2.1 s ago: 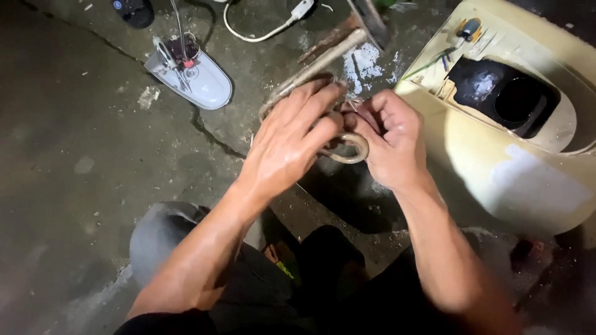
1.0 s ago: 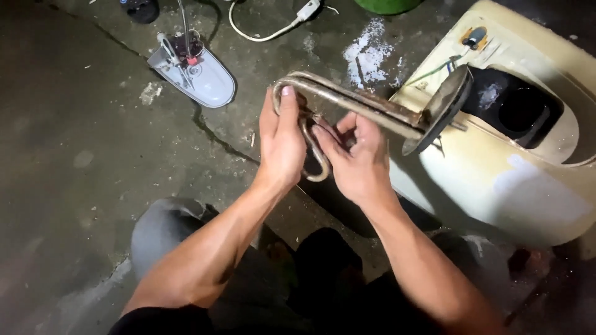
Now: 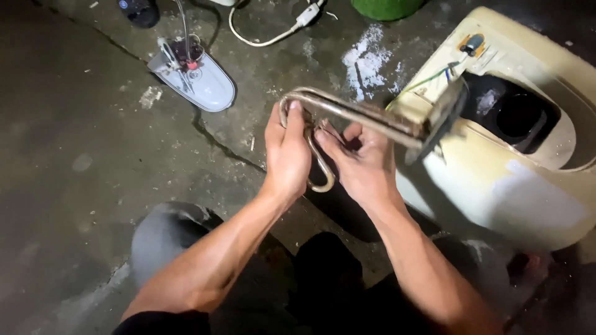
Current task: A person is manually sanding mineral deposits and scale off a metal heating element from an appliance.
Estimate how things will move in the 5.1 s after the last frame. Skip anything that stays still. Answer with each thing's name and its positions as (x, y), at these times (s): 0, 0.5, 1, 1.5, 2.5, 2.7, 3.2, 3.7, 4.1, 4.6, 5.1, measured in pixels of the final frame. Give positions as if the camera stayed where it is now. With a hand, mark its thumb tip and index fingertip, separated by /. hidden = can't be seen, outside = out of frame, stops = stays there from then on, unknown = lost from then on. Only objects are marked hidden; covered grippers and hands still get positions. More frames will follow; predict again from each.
metal heating element with flange: (352, 112) (350, 118) (349, 121) (349, 118) (305, 96) (310, 99) (331, 105) (339, 113) (346, 118) (341, 119) (339, 120)
folded reddish-brown sandpaper: (335, 138) (336, 149) (335, 162) (330, 140) (345, 182) (338, 183) (332, 163) (347, 180) (332, 166) (341, 182) (338, 176)
left hand: (298, 106)/(303, 100) (293, 106)/(309, 103) (293, 107)/(310, 105) (294, 108)/(304, 100) (265, 84)/(285, 99) (276, 91)/(290, 107) (284, 96)/(308, 114) (287, 99)/(309, 116) (297, 102)/(317, 122) (287, 101)/(306, 121) (290, 101)/(308, 120)
right hand: (321, 127)/(343, 140) (329, 149)/(352, 162) (326, 150)/(348, 149) (319, 136)/(340, 147) (347, 147)/(343, 159) (333, 154)/(333, 166) (326, 139)/(331, 115) (331, 143)/(334, 155) (325, 143)/(329, 144) (328, 152)/(330, 146) (306, 120)/(316, 127)

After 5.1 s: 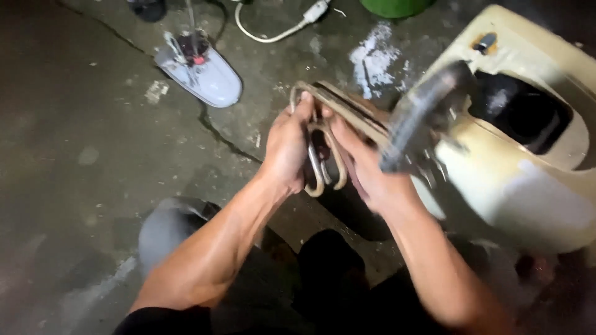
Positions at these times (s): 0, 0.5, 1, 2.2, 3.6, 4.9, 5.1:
metal heating element with flange: (354, 114) (287, 68) (307, 67) (300, 62) (331, 70) (343, 76) (334, 76)
folded reddish-brown sandpaper: (352, 169) (341, 163) (342, 168) (346, 174) (343, 168) (338, 154) (382, 146)
left hand: (305, 91)/(321, 112) (276, 95)/(290, 109) (282, 98)/(296, 112) (279, 90)/(299, 108) (271, 86)/(293, 91) (283, 84)/(303, 95) (296, 80)/(301, 87)
right hand: (322, 111)/(331, 119) (341, 129)/(347, 147) (340, 123)/(354, 147) (341, 129)/(350, 156) (348, 150)/(356, 138) (352, 157)/(343, 135) (388, 147)/(388, 134)

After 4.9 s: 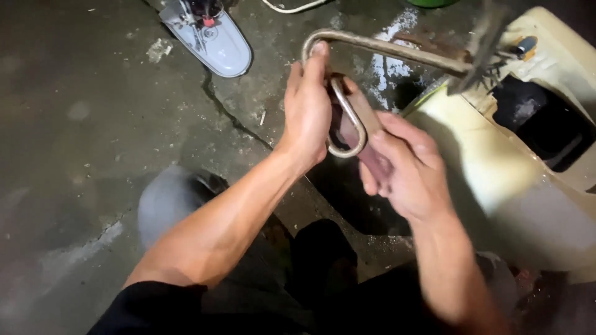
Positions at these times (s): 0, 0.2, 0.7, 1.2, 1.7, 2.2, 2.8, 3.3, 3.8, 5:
metal heating element with flange: (382, 48) (375, 46) (339, 100) (349, 112) (346, 109) (342, 107) (352, 116) (358, 108) (351, 109) (365, 50)
folded reddish-brown sandpaper: (365, 135) (412, 131) (369, 141) (368, 136) (370, 141) (375, 120) (377, 120) (370, 124) (367, 147) (355, 126)
left hand: (316, 50)/(331, 66) (333, 45)/(334, 56) (320, 45)/(337, 62) (343, 51)/(345, 84) (340, 40)/(346, 73) (330, 45)/(343, 71) (349, 58)/(353, 86) (361, 55)/(355, 78) (348, 53)/(348, 77) (342, 65)/(342, 43)
right hand: (379, 139)/(374, 115) (418, 133)/(421, 119) (361, 151)/(374, 123) (353, 133)/(366, 134) (356, 144)/(371, 150) (357, 121)/(383, 128) (366, 119)/(389, 128) (354, 116)/(375, 123) (350, 145)/(372, 152) (356, 120)/(354, 117)

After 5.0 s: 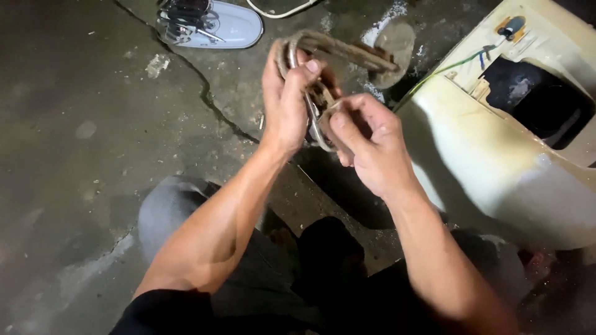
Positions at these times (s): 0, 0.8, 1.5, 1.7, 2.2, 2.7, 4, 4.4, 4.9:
metal heating element with flange: (335, 51) (339, 47) (331, 17) outside (360, 64) (365, 60) (359, 67) (364, 73) (365, 68)
folded reddish-brown sandpaper: (335, 126) (345, 110) (353, 137) (399, 121) (433, 151) (433, 143) (359, 134) (382, 93) (400, 88)
left hand: (314, 68)/(313, 47) (301, 58)/(310, 69) (267, 39)/(292, 59) (250, 28)/(294, 42) (286, 53)/(314, 68) (293, 49)/(313, 13) (346, 83)/(351, 90) (389, 177)/(357, 79) (356, 157)/(355, 75)
right hand: (335, 119)/(334, 116) (330, 106)/(344, 111) (342, 128)/(352, 146) (415, 92)/(405, 101) (502, 85)/(419, 94) (481, 88)/(404, 76) (331, 131)/(348, 133) (371, 86)/(378, 100) (388, 79)/(398, 91)

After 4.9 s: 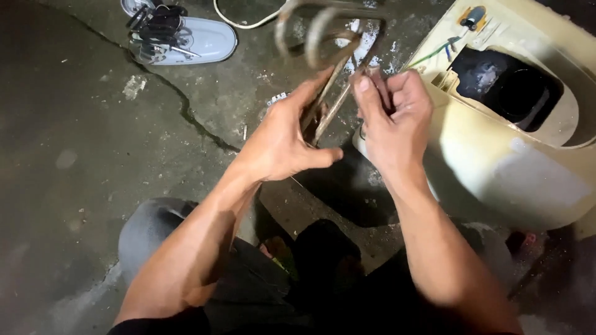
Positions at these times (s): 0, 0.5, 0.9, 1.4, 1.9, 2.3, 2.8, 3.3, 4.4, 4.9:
metal heating element with flange: (340, 70) (352, 70) (355, 81) (354, 79) (355, 75) (352, 81) (366, 70) (377, 51) (367, 50) (365, 53)
folded reddish-brown sandpaper: (376, 87) (349, 118) (399, 65) (372, 97) (344, 123) (386, 76) (367, 95) (370, 107) (355, 113) (357, 106)
left hand: (338, 158)/(331, 77) (337, 158)/(345, 80) (338, 157)/(339, 79) (338, 161)/(338, 92) (338, 157)/(341, 89) (346, 163)/(337, 82) (360, 159)/(342, 66) (353, 149)/(346, 75) (312, 100)/(309, 99) (311, 99)/(311, 115)
right hand: (363, 79)/(375, 90) (335, 122)/(359, 124) (390, 65)/(415, 78) (372, 87)/(393, 102) (331, 120)/(357, 124) (371, 81)/(394, 87) (357, 93)/(365, 104) (356, 112)/(352, 108) (345, 107)/(357, 123) (342, 98)/(356, 119)

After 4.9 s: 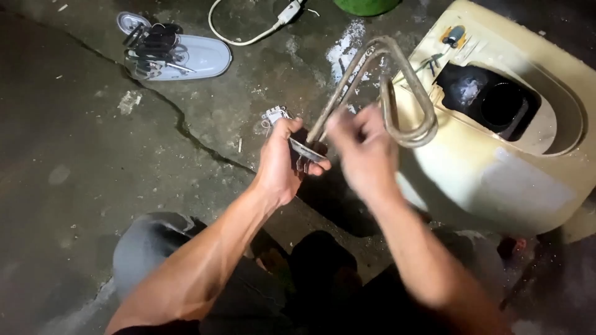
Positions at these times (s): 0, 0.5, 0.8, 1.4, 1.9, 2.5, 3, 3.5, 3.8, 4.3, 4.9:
metal heating element with flange: (352, 74) (359, 80) (372, 88) (368, 85) (356, 86) (355, 87) (344, 86) (335, 89) (336, 86) (333, 82) (357, 143)
folded reddish-brown sandpaper: (346, 123) (365, 109) (396, 90) (371, 113) (405, 93) (398, 113) (376, 114) (358, 114) (359, 113) (331, 119) (380, 101)
left hand: (302, 117)/(303, 132) (310, 113)/(307, 126) (317, 120)/(313, 134) (317, 122)/(313, 131) (279, 102)/(279, 100) (272, 97)/(293, 80) (306, 118)/(305, 101) (301, 126)/(285, 90) (301, 123)/(280, 91) (309, 127)/(289, 91) (337, 154)/(333, 136)
right hand: (332, 115)/(345, 135) (352, 94)/(357, 115) (371, 88)/(389, 105) (350, 112)/(364, 129) (410, 86)/(402, 101) (379, 107)/(379, 106) (373, 97)/(363, 107) (355, 113)/(372, 112) (353, 110)/(368, 112) (338, 117)/(352, 124) (379, 92)/(400, 109)

